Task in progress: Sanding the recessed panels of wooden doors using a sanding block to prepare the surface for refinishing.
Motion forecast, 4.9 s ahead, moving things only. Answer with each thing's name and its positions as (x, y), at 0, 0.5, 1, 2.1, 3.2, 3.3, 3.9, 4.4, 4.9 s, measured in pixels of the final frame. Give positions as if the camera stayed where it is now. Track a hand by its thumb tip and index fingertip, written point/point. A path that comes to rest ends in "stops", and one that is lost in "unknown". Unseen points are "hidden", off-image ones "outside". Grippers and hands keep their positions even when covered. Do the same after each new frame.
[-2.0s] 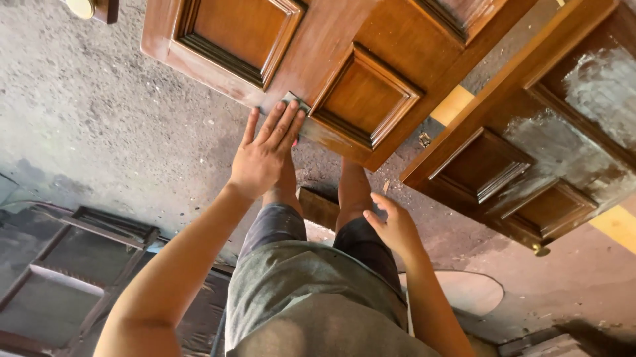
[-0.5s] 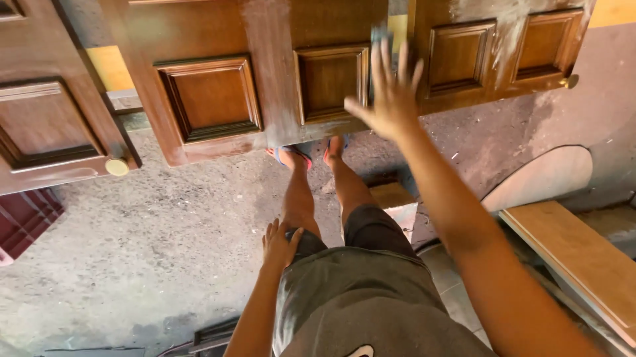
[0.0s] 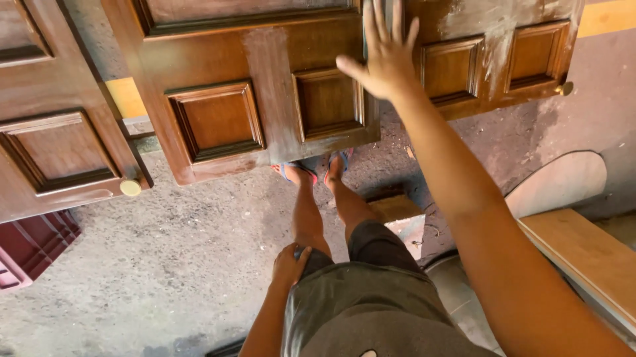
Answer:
small folded gray sandpaper pad: (376, 18) hidden hidden (380, 98) (366, 149) (367, 147) (337, 147) (332, 146) (343, 143)
left hand: (309, 246)/(297, 243) (328, 249)/(314, 242) (332, 243)/(312, 232) (318, 259)/(299, 247) (323, 256)/(308, 245) (324, 254)/(309, 244) (334, 248)/(321, 245) (338, 248)/(323, 246) (339, 246)/(330, 247)

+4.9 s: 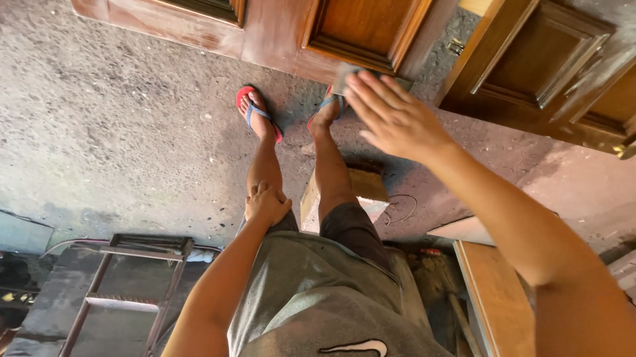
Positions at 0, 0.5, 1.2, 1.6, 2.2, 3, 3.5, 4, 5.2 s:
small folded gray sandpaper pad: (356, 81) (327, 72) (328, 172) (407, 155) (370, 73) outside outside outside outside
left hand: (290, 201)/(280, 197) (293, 199)/(280, 192) (317, 173)/(296, 134) (396, 169)/(411, 141) (391, 96)/(389, 25) (322, 159)/(302, 137) (356, 145)/(338, 133) (352, 143)/(333, 132) (356, 139)/(337, 131)
right hand: (355, 130)/(345, 91) (329, 103)/(306, 84) (339, 177)/(324, 168) (420, 164)/(419, 152) (397, 101)/(392, 62) outside outside outside outside

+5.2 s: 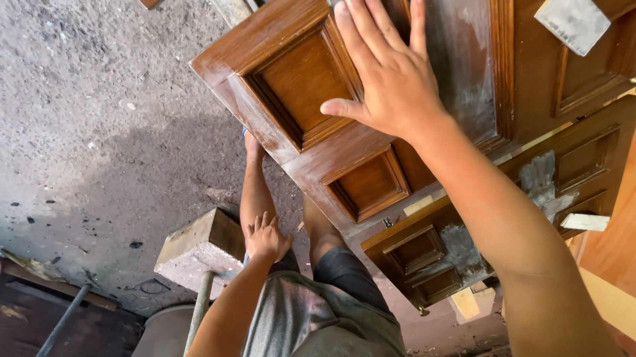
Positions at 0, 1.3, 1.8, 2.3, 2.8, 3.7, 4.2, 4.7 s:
small folded gray sandpaper pad: (346, 4) hidden (428, 165) (409, 111) (417, 102) (425, 153) (424, 154) (452, 223)
left hand: (291, 234)/(275, 216) (287, 232)/(272, 220) (293, 228)/(279, 218) (300, 225)/(287, 208) (302, 223)/(286, 206) (302, 220)/(281, 215) (288, 230)/(279, 213) (396, 289)/(396, 267)
right hand: (320, 120)/(340, 16) (311, 77)/(355, 70) (394, 218)/(417, 168) (385, 186)/(391, 113) (384, 178)/(399, 106) (397, 214)/(419, 161) (410, 191)/(421, 161) (458, 235)/(466, 221)

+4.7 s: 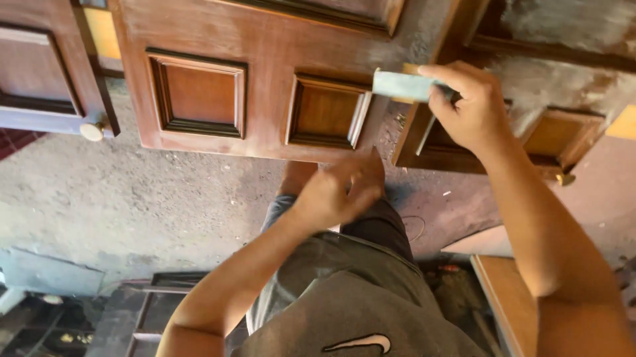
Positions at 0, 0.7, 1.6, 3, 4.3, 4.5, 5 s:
small folded gray sandpaper pad: (407, 86) (389, 199) (334, 61) (381, 67) (361, 51) (339, 43) (341, 34)
left hand: (371, 190)/(367, 170) (373, 204)/(364, 197) (305, 94)/(338, 75) (339, 132)/(377, 84) (335, 131)/(362, 70) (305, 114)/(340, 56) (308, 117)/(347, 50)
right hand: (428, 91)/(418, 72) (414, 207)/(426, 219) (351, 218)/(358, 208) (296, 212)/(302, 213) (280, 201)/(294, 195) stops

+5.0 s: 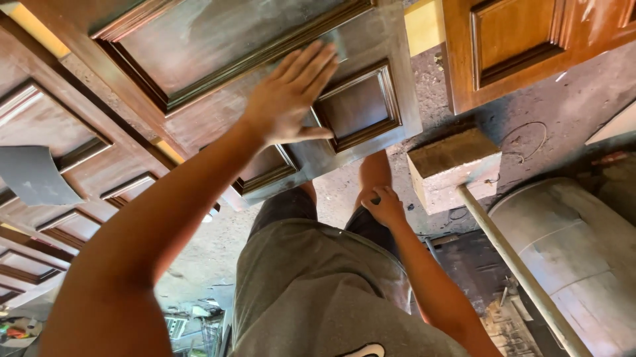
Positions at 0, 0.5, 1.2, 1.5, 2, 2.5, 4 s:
small folded gray sandpaper pad: (328, 50) (282, 73) (271, 90) (234, 101) (85, 105) hidden (226, 161)
left hand: (340, 139)/(342, 59) (300, 146)/(300, 81) (290, 109)/(289, 87) (265, 104)/(258, 82) (102, 126)/(61, 107) unknown
right hand: (363, 200)/(374, 187) (369, 199)/(381, 185) (389, 177)/(396, 167) (382, 173)/(385, 162) (397, 161)/(403, 152) (384, 163)/(391, 154) (397, 183)/(399, 174)

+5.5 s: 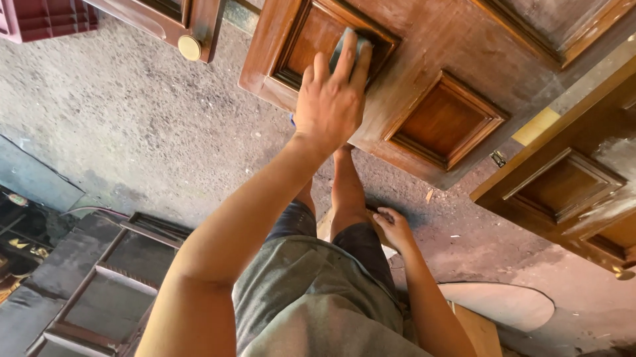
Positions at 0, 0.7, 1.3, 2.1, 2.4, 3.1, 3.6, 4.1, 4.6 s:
small folded gray sandpaper pad: (351, 54) (339, 49) (322, 38) (312, 50) (333, 42) (349, 66) (349, 59) (314, 99) (321, 47)
left hand: (349, 93)/(362, 48) (342, 88)/(340, 43) (323, 82)/(325, 37) (317, 92)/(318, 38) (333, 86)/(343, 44) (346, 105)/(368, 58) (347, 103)/(357, 65) (301, 124)/(303, 115) (302, 207)/(282, 185)
right hand: (375, 216)/(376, 211) (376, 216)/(378, 211) (375, 216)/(377, 211) (375, 215)/(376, 211) (377, 213)/(378, 208) (367, 209)/(366, 205) (354, 210)/(359, 202) (305, 120)/(315, 117) (302, 56)/(343, 35)

